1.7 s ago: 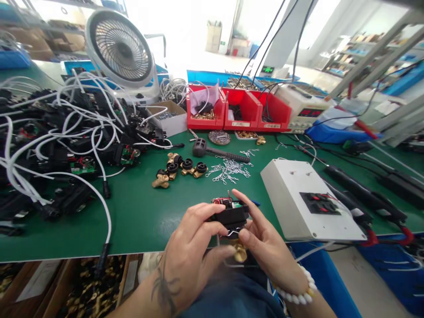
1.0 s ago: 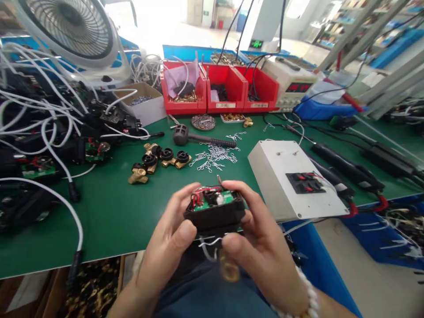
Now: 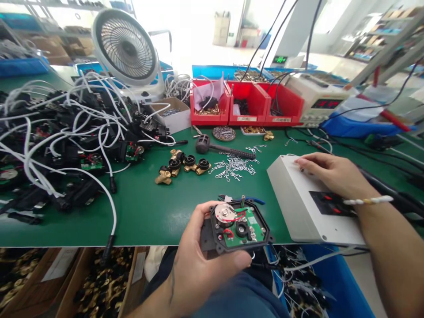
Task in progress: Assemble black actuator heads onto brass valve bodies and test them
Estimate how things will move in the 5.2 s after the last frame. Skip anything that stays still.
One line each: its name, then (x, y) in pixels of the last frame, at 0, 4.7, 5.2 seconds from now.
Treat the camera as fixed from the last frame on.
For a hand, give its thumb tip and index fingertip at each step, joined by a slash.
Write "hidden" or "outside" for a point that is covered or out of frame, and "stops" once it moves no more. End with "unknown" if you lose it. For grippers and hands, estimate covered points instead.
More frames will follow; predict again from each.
black actuator head with brass valve and white cable: (235, 228) (192, 194) (192, 193)
left hand: (253, 252)/(228, 210) (187, 186)/(187, 183) (188, 186)/(190, 185)

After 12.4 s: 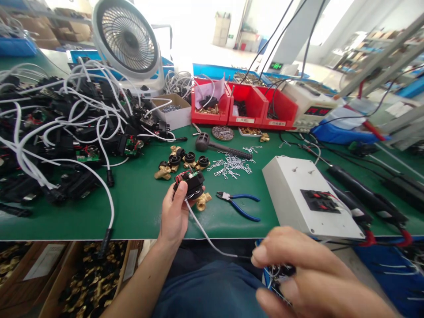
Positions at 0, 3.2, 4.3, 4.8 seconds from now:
black actuator head with brass valve and white cable: (191, 188) hidden (202, 192) (212, 209)

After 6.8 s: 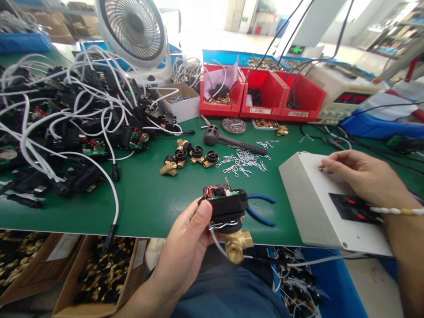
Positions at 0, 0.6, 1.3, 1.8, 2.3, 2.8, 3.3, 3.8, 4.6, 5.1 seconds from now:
black actuator head with brass valve and white cable: (226, 210) (220, 206) (210, 208) (192, 227) (221, 216) (228, 212) (229, 220) (225, 210) (222, 210) (221, 214)
left hand: (210, 196)/(226, 194) (201, 192)/(218, 193) (202, 195)/(222, 200) (201, 209)/(223, 212) (199, 193)/(225, 198) (231, 214)/(218, 192) (248, 241)/(219, 196) (209, 199)/(224, 197) (203, 198)/(224, 197) (199, 200)/(222, 197)

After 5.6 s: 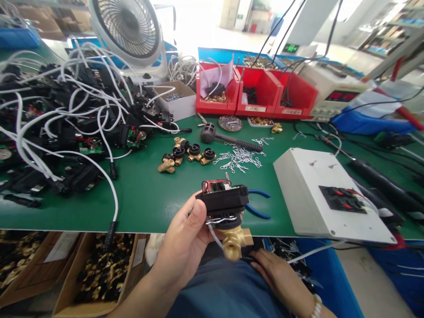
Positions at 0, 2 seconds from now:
black actuator head with brass valve and white cable: (225, 207) (330, 292)

